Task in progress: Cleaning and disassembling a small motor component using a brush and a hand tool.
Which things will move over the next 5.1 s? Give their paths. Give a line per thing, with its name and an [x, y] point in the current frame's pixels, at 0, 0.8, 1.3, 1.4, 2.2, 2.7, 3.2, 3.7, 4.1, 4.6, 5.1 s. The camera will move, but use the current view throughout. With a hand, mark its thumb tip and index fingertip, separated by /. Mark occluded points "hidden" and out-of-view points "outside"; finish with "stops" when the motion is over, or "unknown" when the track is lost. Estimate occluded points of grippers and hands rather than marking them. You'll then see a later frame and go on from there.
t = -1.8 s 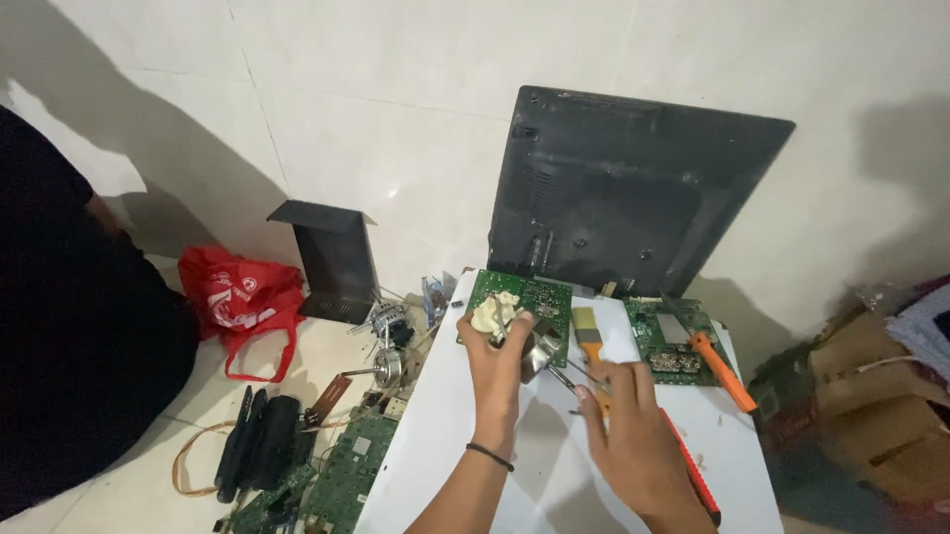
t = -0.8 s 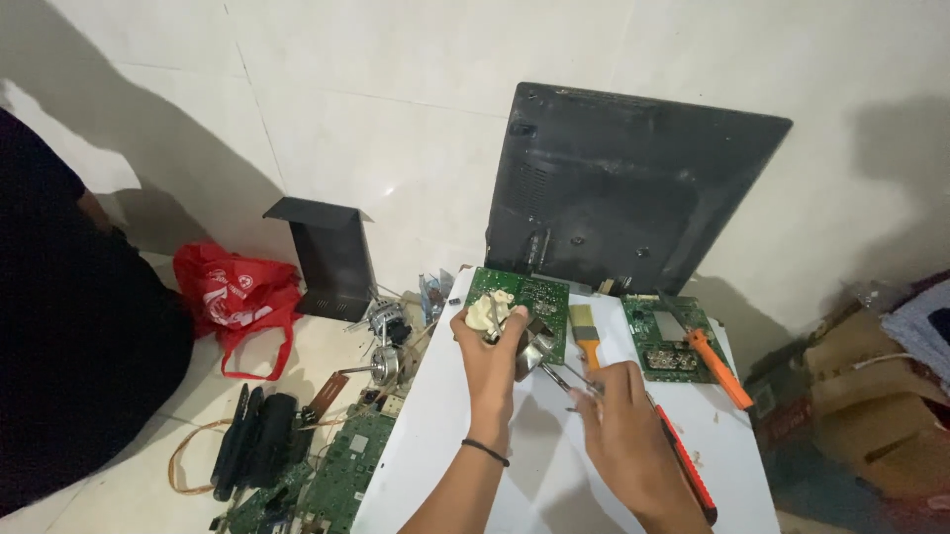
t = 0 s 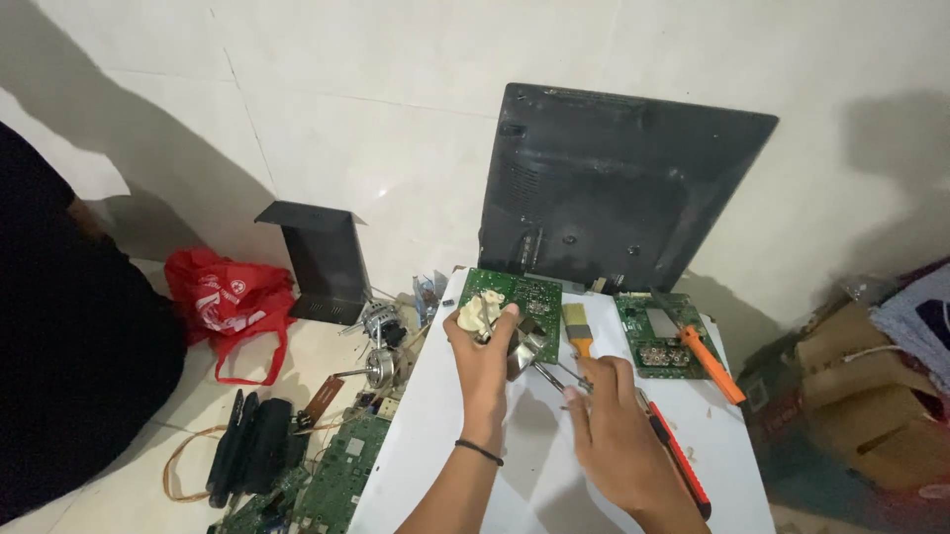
small metal motor with cream plastic gearbox: [502, 329] [505, 331] [506, 331] [505, 330] [539, 352] [533, 346] [514, 340] [517, 340] [538, 350] [553, 355] [556, 357]
green-handled screwdriver: [585, 383] [584, 386] [583, 395] [587, 385] [596, 392] [599, 392] [590, 394] [603, 402] [623, 391] stops
left hand: [508, 311]/[477, 310] [512, 314]/[478, 310] [512, 310]/[482, 309] [510, 311]/[479, 307] [562, 340]/[524, 315] [557, 330]/[511, 305] [532, 318]/[492, 307] [537, 324]/[498, 311] [560, 340]/[517, 312] [585, 349]/[547, 314] [596, 354]/[551, 312]
right hand: [571, 398]/[583, 361] [582, 398]/[580, 383] [577, 405]/[586, 392] [584, 401]/[590, 380] [568, 394]/[575, 368] [571, 391]/[576, 379] [580, 407]/[582, 396] [589, 406]/[586, 397] [588, 382]/[580, 370] [578, 392]/[575, 384] [579, 396]/[579, 385]

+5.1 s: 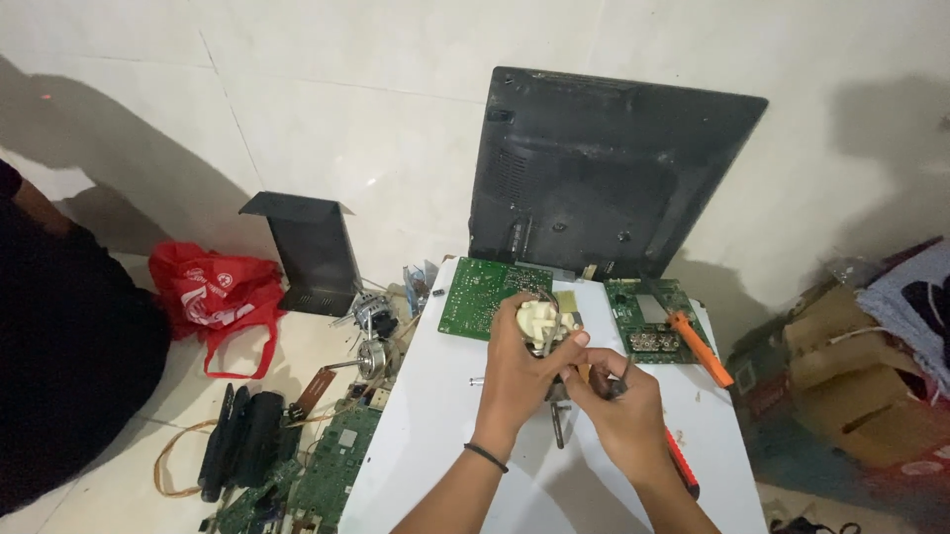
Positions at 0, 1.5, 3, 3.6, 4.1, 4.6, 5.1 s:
small metal motor with cream plastic gearbox: [545, 343] [497, 333] [481, 320] stops
green-handled screwdriver: [607, 380] [574, 392] [545, 367] [549, 376] stops
left hand: [584, 339]/[539, 299] [465, 312]/[474, 289] [489, 300]/[453, 290] stops
right hand: [569, 381]/[569, 370] [549, 387]/[526, 393] [561, 379]/[528, 363] [563, 373]/[522, 371] stops

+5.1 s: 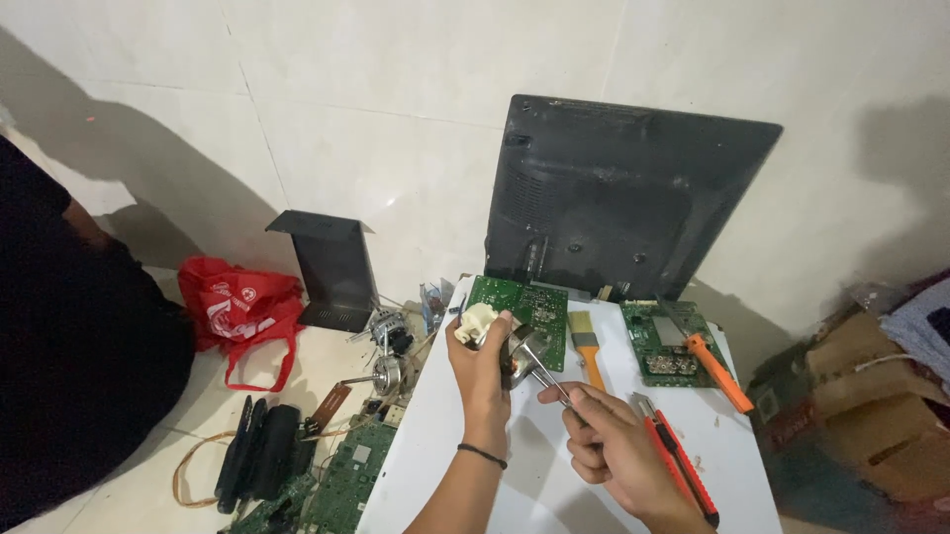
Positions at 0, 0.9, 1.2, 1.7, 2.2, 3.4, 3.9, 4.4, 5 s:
green-handled screwdriver: [567, 400] [566, 405] [563, 391] [574, 390] [584, 389] [582, 392] [577, 394] [575, 392] [579, 372]
left hand: [500, 320]/[477, 312] [520, 325]/[489, 310] [527, 323]/[487, 309] [514, 321]/[482, 314] [511, 321]/[481, 312] [515, 323]/[480, 311] [515, 324]/[479, 312] [511, 321]/[473, 311] [505, 320]/[473, 311]
right hand: [581, 391]/[543, 395] [577, 396]/[553, 405] [565, 400]/[563, 425] [589, 406]/[569, 407] [571, 409]/[583, 361] [580, 407]/[585, 400] [581, 411]/[586, 409] [582, 403]/[579, 406] [585, 398]/[579, 370]

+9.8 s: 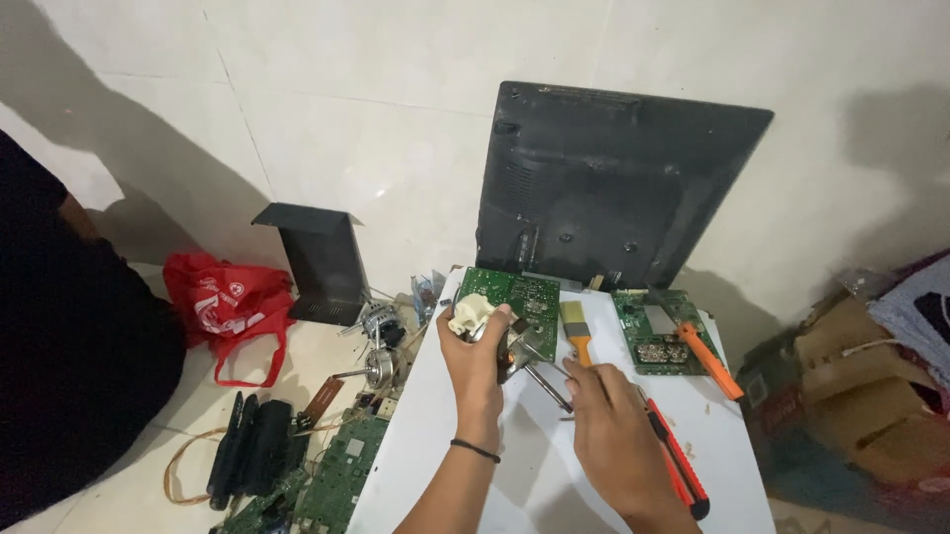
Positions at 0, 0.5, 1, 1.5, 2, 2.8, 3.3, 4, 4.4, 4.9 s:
small metal motor with cream plastic gearbox: [494, 331] [486, 329] [476, 325] [506, 332] [536, 345] [518, 336] [491, 330] [552, 347] [548, 348] [538, 348]
green-handled screwdriver: [568, 375] [595, 372] [539, 433] [547, 445] stops
left hand: [499, 311]/[469, 303] [491, 308]/[459, 302] [475, 304]/[441, 301] [522, 318]/[482, 290] [565, 341]/[526, 296] [542, 325]/[501, 288] [496, 309]/[464, 293] [542, 326]/[519, 300] [525, 321]/[508, 298] [518, 319]/[504, 296]
right hand: [572, 394]/[566, 362] [586, 381]/[585, 357] [532, 447]/[548, 442] [604, 379]/[600, 359] [568, 385]/[570, 360] [588, 388]/[587, 379] [579, 441]/[568, 430] [557, 390]/[579, 335] [554, 393]/[581, 332] [551, 395]/[571, 344]

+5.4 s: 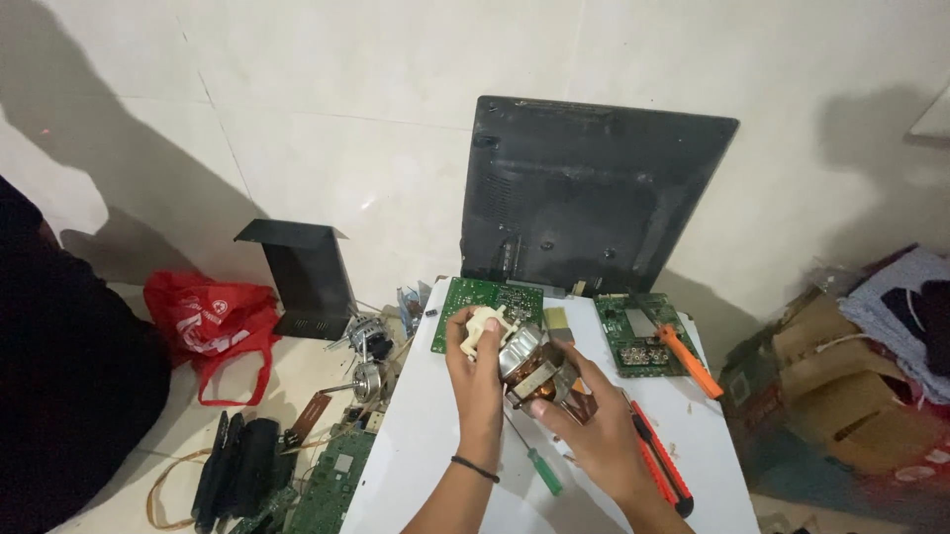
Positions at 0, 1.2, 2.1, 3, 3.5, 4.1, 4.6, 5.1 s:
small metal motor with cream plastic gearbox: [521, 359] [520, 362] [530, 347] [541, 347] [562, 364] [585, 394] [587, 387] [587, 384]
left hand: [490, 328]/[482, 308] [487, 328]/[501, 307] [472, 324]/[487, 304] [492, 327]/[503, 304] [521, 373]/[542, 304] [594, 441]/[530, 307] [564, 372]/[574, 322] [537, 355]/[571, 319]
right hand: [541, 412]/[556, 349] [540, 433]/[554, 381] [557, 406]/[575, 340] [544, 406]/[589, 337] [557, 409]/[603, 350] [555, 429]/[598, 352] [552, 422]/[603, 349] [558, 419]/[604, 347]

